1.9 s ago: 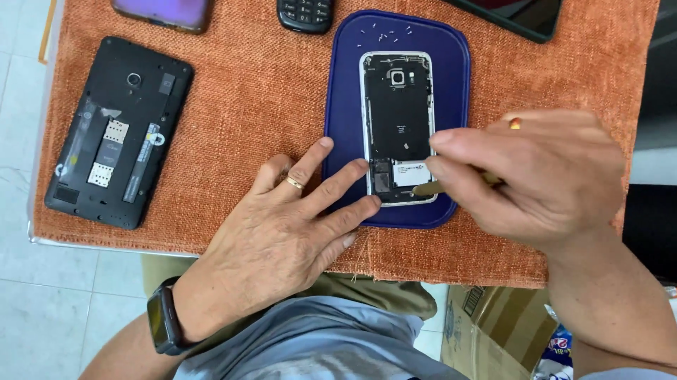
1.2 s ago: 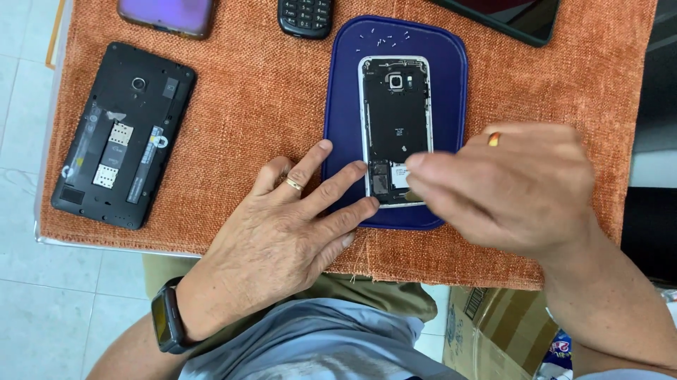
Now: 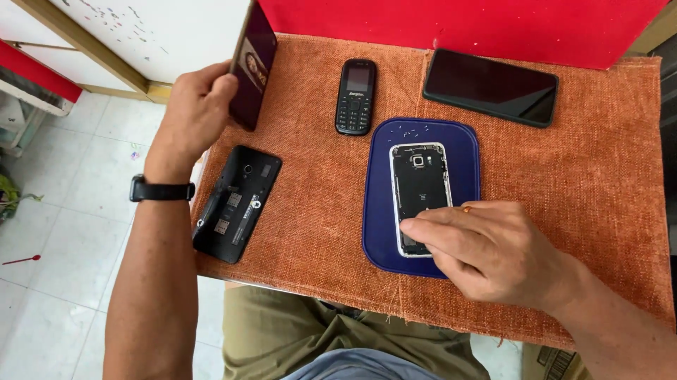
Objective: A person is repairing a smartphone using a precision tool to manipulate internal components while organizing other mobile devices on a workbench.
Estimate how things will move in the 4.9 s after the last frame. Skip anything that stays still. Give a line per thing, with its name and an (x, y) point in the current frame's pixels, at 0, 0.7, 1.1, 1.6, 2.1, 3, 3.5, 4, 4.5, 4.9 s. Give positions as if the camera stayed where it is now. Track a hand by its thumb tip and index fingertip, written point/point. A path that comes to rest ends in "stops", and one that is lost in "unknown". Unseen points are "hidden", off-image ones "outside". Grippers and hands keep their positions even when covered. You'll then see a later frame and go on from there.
blue-purple gradient smartphone: (253, 65) (286, 92) stops
left hand: (229, 83)/(225, 99) (256, 104)/(259, 123) (245, 92)/(240, 119) (297, 140)/(263, 65) (273, 127)/(250, 61) (290, 120)/(246, 47) (281, 123)/(250, 50) (279, 142)/(255, 56) (268, 119)/(227, 49) (277, 92)/(225, 31)
right hand: (431, 234)/(412, 225) (433, 228)/(414, 218) (434, 236)/(415, 230) (428, 249)/(408, 240) (436, 236)/(416, 229) (432, 235)/(414, 225) (447, 247)/(413, 244) (432, 247)/(413, 238) (440, 242)/(414, 238) (427, 248)/(411, 239)

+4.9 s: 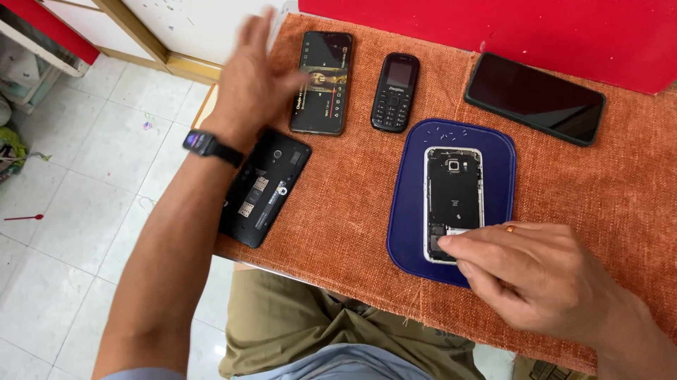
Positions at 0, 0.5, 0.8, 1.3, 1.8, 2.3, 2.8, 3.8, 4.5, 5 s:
left hand: (314, 77)/(270, 7) (316, 130)/(284, 34) (277, 62)/(239, 13) (286, 102)/(260, 46) (321, 126)/(282, 43) (289, 76)/(264, 39) (346, 119)/(309, 44) (304, 57)/(261, 22) (336, 77)/(290, 27) (339, 70)/(293, 17)

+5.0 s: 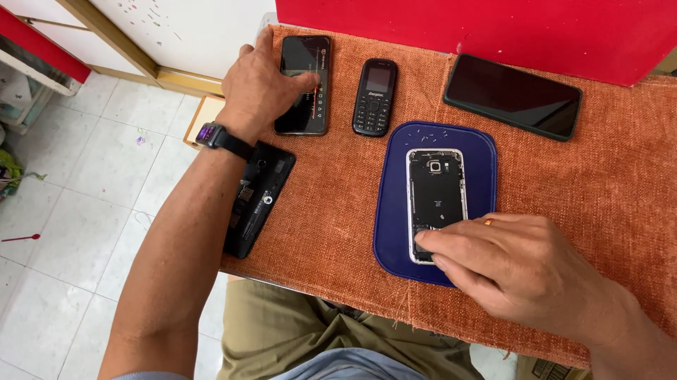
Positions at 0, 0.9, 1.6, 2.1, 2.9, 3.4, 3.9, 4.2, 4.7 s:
blue-purple gradient smartphone: (304, 84) (304, 84) (304, 84) (305, 74) (327, 74) (360, 67) (334, 73) (332, 81) (332, 81)
left hand: (318, 77)/(271, 28) (333, 124)/(299, 91) (317, 132)/(273, 103) (327, 116)/(274, 51) (331, 74)/(323, 74) (374, 99)/(347, 62) (334, 94)/(302, 61) (363, 163)/(348, 114) (403, 278)/(414, 247)
right hand: (438, 251)/(427, 239) (438, 246)/(435, 231) (455, 245)/(427, 239) (452, 255)/(421, 248) (448, 258)/(420, 248) (446, 257)/(419, 250) (444, 254)/(431, 242) (442, 242)/(438, 229) (425, 246)/(421, 230)

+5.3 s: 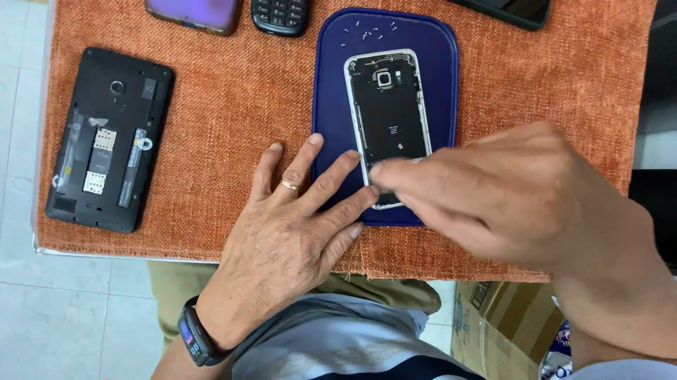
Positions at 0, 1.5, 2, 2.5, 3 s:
opened white-framed smartphone: (389, 129) (405, 130) (414, 131) (402, 134) (400, 130)
left hand: (363, 229)/(376, 186) (384, 233)/(370, 187) (388, 258)/(381, 188) (383, 222)/(373, 185) (387, 231)/(379, 186)
right hand: (409, 196)/(385, 171) (402, 214)/(383, 193) (414, 207)/(380, 210) (393, 222)/(378, 210) (411, 217)/(392, 202)

